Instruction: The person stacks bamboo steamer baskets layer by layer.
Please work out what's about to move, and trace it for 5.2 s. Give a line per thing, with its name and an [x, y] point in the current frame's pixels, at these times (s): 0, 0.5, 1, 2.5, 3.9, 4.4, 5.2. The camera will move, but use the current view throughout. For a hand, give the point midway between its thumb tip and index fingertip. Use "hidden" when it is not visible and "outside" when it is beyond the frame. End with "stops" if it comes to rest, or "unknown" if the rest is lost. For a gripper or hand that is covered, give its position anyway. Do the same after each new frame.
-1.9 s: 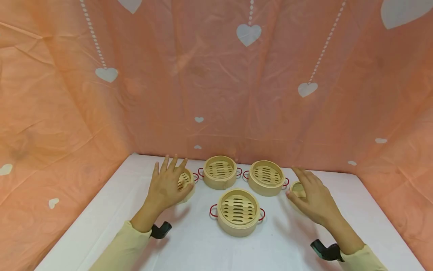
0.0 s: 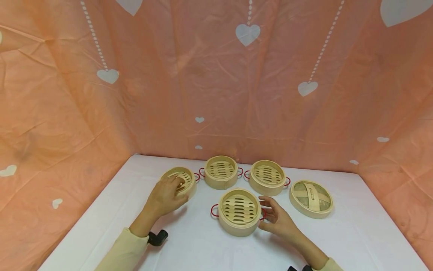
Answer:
bamboo steamer basket with red handles: [179, 183] [178, 183] [178, 183] [183, 180] [210, 185] [220, 191] [231, 197]
left hand: [182, 190] [181, 192] [180, 193] [186, 190] [209, 200] [217, 208] [228, 214]

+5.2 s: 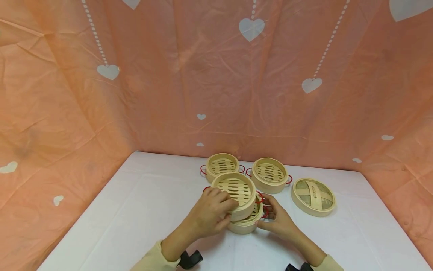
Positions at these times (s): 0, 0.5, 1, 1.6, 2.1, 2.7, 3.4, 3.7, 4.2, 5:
bamboo steamer basket with red handles: [233, 195] [237, 196] [240, 196] [242, 196] stops
left hand: [230, 212] [233, 212] [236, 213] [238, 213] [239, 214] [241, 214] [240, 213] [240, 214] [240, 216] [238, 212]

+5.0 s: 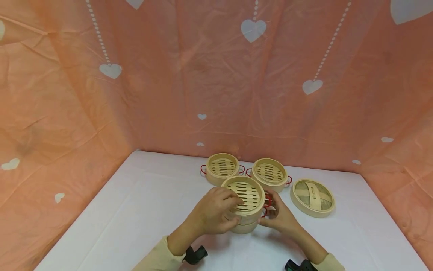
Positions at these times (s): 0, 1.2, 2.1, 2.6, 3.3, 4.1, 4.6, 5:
bamboo steamer basket with red handles: [223, 168] [223, 168] [223, 168] [223, 167] [222, 167] [222, 167] [217, 165] [214, 159]
left hand: [237, 211] [218, 175] [219, 170] [221, 173] [222, 178] [221, 178] [217, 174] [214, 170]

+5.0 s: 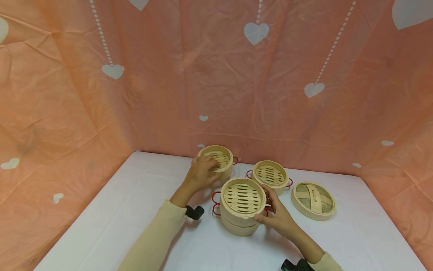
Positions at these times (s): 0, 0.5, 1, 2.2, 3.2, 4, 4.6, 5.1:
bamboo steamer basket with red handles: [215, 161] [213, 157] [217, 157] [233, 174] [245, 185] [246, 188] stops
left hand: [215, 171] [214, 167] [216, 170] [229, 192] [241, 203] stops

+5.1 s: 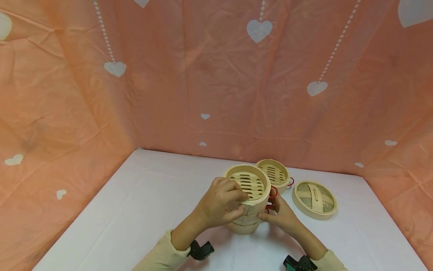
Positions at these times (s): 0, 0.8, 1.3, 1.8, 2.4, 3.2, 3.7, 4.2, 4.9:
bamboo steamer basket with red handles: [273, 174] [273, 174] [273, 174] [273, 174] [272, 173] [272, 171] [274, 164] [276, 157] [273, 152]
left hand: [243, 204] [226, 182] [226, 183] [228, 184] stops
right hand: [257, 198] [277, 198] [276, 189] [266, 185] [263, 185] [264, 178] [270, 170] [274, 163] [271, 161]

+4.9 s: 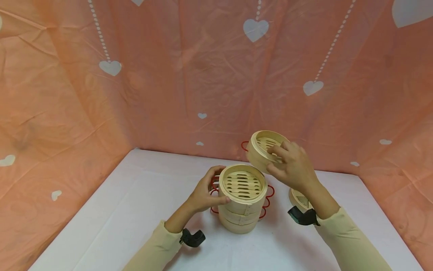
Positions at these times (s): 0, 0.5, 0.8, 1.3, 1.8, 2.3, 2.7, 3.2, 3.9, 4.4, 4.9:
bamboo steamer basket with red handles: [269, 151] [261, 155] [257, 158] [250, 164] [246, 170] [245, 173] stops
right hand: [268, 160] [260, 163] [257, 167] [251, 174] [246, 182] [245, 186] [243, 186] [242, 186] stops

